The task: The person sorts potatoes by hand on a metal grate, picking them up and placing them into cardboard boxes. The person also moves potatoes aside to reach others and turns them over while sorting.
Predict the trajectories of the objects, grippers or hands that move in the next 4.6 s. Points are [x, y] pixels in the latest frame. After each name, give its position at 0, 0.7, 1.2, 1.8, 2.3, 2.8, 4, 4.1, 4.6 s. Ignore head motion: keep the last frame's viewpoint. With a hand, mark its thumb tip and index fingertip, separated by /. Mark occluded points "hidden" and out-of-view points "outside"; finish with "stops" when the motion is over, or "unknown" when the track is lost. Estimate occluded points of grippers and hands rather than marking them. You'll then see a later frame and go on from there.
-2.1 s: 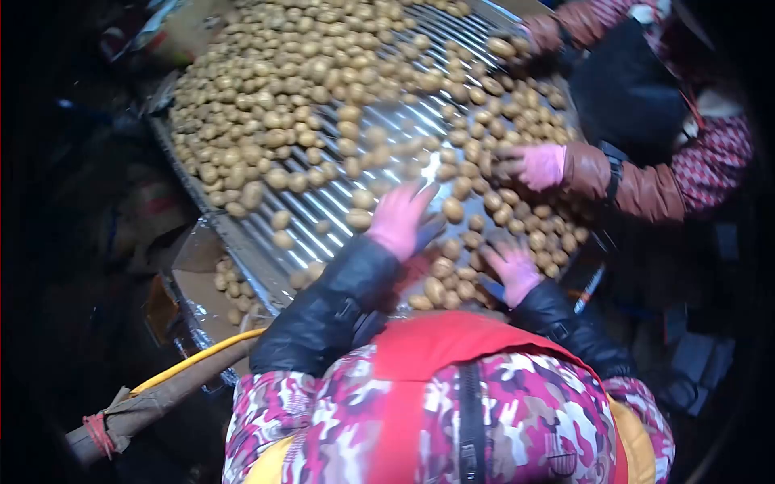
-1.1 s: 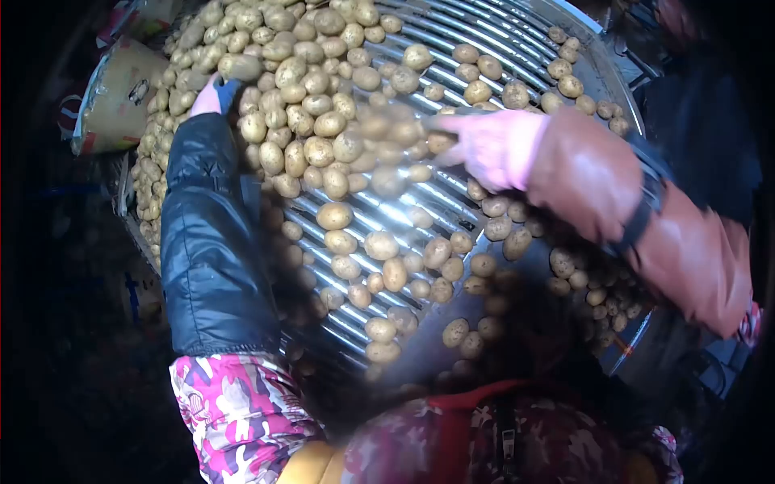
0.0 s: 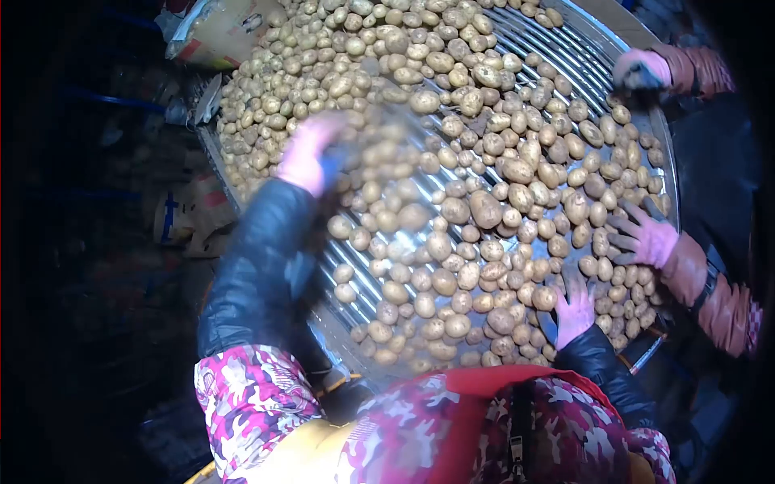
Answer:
left hand: [352, 148]/[353, 114] [366, 153]/[341, 151] [386, 264]/[369, 257] [391, 332]/[379, 325] [351, 366]/[369, 348] [272, 403]/[265, 397] [452, 296]/[454, 272] [451, 278]/[451, 257] [409, 386]/[401, 357]
right hand: [542, 315]/[552, 285] [542, 313]/[552, 280] [512, 285]/[516, 245] [529, 146]/[526, 117] [400, 300]/[390, 268] [453, 374]/[418, 372] [478, 320]/[471, 289] [468, 316]/[462, 275] [515, 268]/[517, 238]

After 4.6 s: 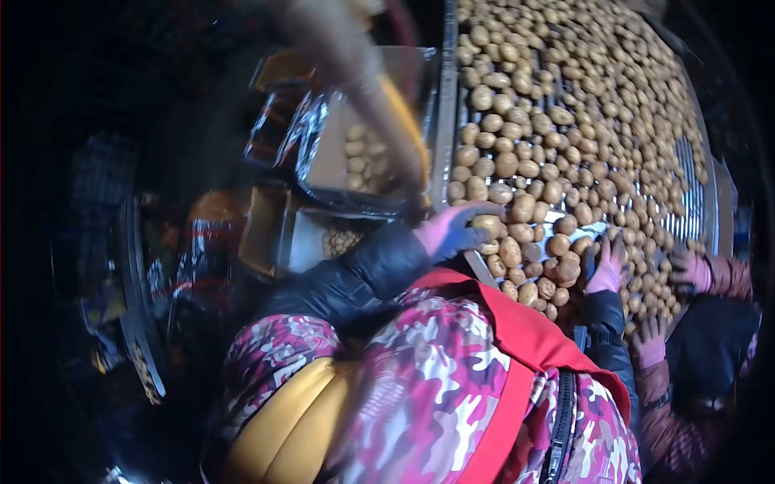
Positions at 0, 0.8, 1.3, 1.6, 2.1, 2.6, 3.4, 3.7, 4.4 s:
oblong brown potato: hidden hidden hidden hidden [629, 149] [508, 197] [494, 244] [453, 243] [456, 232]
round brown potato: hidden hidden hidden hidden hidden hidden [522, 220] [478, 210] [477, 206]
left hand: [490, 244]/[500, 217] [330, 205]/[347, 202] [549, 244]/[567, 226] [615, 208]/[629, 192] [636, 148]/[629, 148] [518, 173]/[519, 185] [515, 206]/[525, 222] [471, 204]/[480, 200] [463, 189]/[488, 201]
right hand: [589, 251]/[605, 236] [571, 272]/[588, 256] [620, 268]/[625, 255] [657, 345]/[666, 320] [697, 252]/[698, 241] [610, 189]/[613, 197] [548, 186]/[545, 184] [499, 171]/[496, 152] [524, 202]/[524, 196]

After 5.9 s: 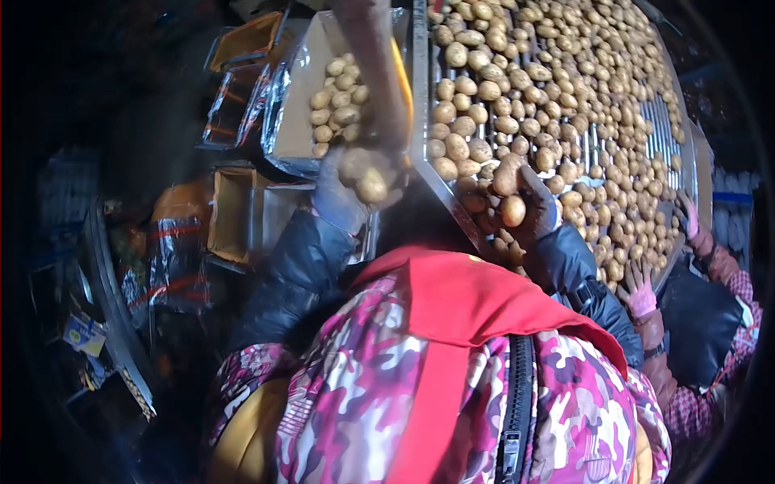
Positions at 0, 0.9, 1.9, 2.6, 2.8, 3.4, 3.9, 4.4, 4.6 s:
large brown potato: [506, 177] hidden [457, 192] [437, 177] [422, 183] [286, 163] hidden hidden hidden
oval tan potato: hidden hidden [554, 225] [514, 211] [521, 202] [519, 206] [483, 191] hidden hidden
left hand: [333, 142]/[374, 153] [535, 207]/[539, 176] [454, 148]/[481, 182] [421, 132]/[454, 140] [415, 142]/[436, 156] [270, 139]/[281, 132] [452, 179]/[465, 185] [341, 130]/[349, 138] [445, 185]/[446, 169]
right hand: [536, 169]/[499, 172] [517, 218]/[536, 191] [557, 181]/[546, 202] [503, 166]/[490, 146] [531, 160]/[506, 167] [520, 174]/[497, 182] [505, 180]/[486, 176] [536, 244]/[542, 211] [575, 234]/[590, 215]

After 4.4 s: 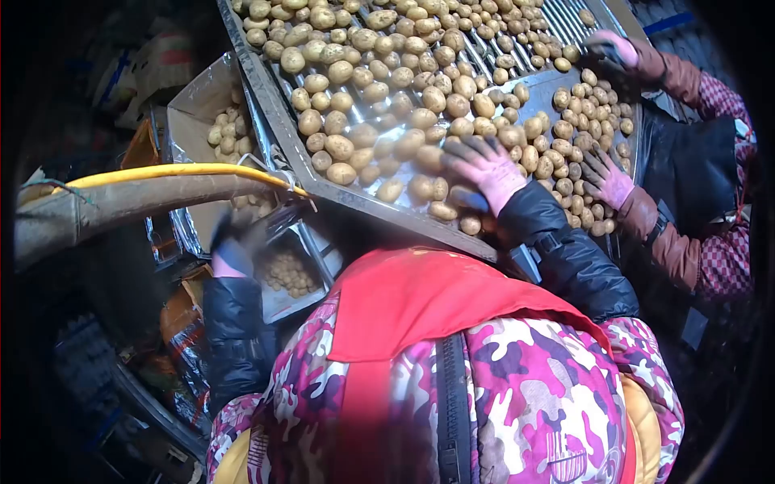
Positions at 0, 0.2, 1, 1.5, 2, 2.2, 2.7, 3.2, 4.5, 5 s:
oval yellow potato: hidden hidden hidden [421, 187] [104, 178] hidden hidden hidden hidden hidden
left hand: [229, 207]/[244, 203] [330, 199]/[326, 182] [415, 169]/[416, 132] [378, 189]/[385, 162] [120, 212]/[132, 196] [287, 232]/[291, 206] [406, 111]/[391, 70] [393, 116]/[387, 91] [360, 163]/[356, 143] [361, 157]/[357, 141]
right hand: [460, 192]/[445, 157] [503, 153]/[509, 124] [504, 194]/[505, 168] [429, 183]/[424, 167] [436, 181]/[436, 158] [450, 220]/[446, 189] [512, 228]/[527, 199] [512, 217]/[528, 182] [442, 15]/outside [429, 145]/[422, 111]

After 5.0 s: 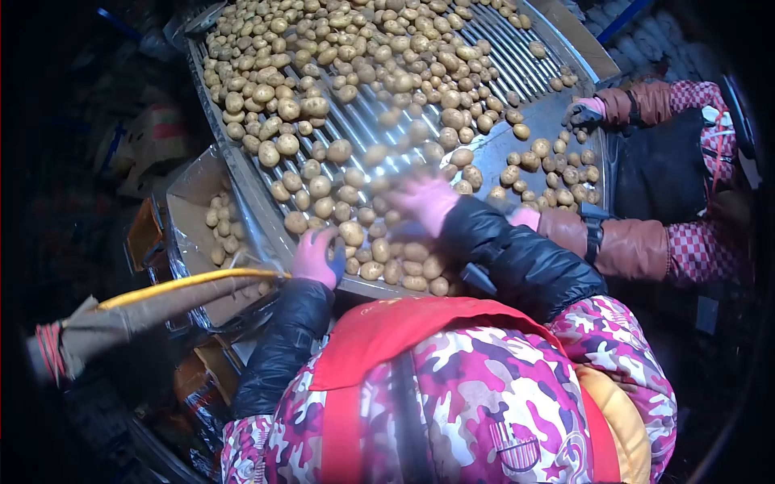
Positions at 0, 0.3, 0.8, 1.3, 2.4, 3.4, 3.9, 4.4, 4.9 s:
left hand: [341, 245]/[335, 230] [340, 244]/[333, 230] [340, 242]/[334, 229] [348, 240]/[342, 230] [353, 241]/[375, 248] [360, 234]/[385, 241] [362, 237]/[387, 244] [356, 249]/[360, 261] [361, 238]/[365, 251]
right hand: [398, 225]/[388, 194] [496, 169]/[506, 156] [397, 179]/[388, 163] [409, 194]/[398, 172] [376, 65]/[379, 52] [424, 105]/[426, 98] [500, 91]/[511, 85] [466, 59]/[457, 51] [457, 86]/[451, 73]

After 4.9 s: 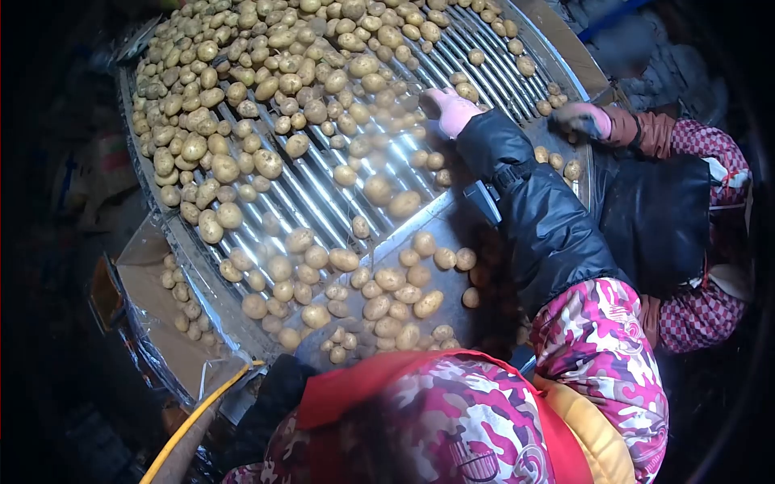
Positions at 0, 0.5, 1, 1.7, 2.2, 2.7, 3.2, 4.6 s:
handful of small potatoes: [339, 345] [337, 345] [327, 325] [335, 336] [337, 333] [342, 333] [341, 334] [349, 327]
left hand: [329, 322]/[335, 337] [327, 327]/[357, 323] [328, 307]/[336, 291] [320, 302]/[332, 315] [322, 302]/[347, 306] [321, 304]/[346, 310] [329, 298]/[357, 295] [331, 308]/[349, 307]
right hand: [431, 121]/[423, 101] [422, 135]/[414, 127] [352, 354]/[325, 334] [417, 115]/[420, 109] [390, 148]/[385, 126] [377, 109]/[374, 108] [349, 330]/[337, 307] [407, 64]/[418, 53]

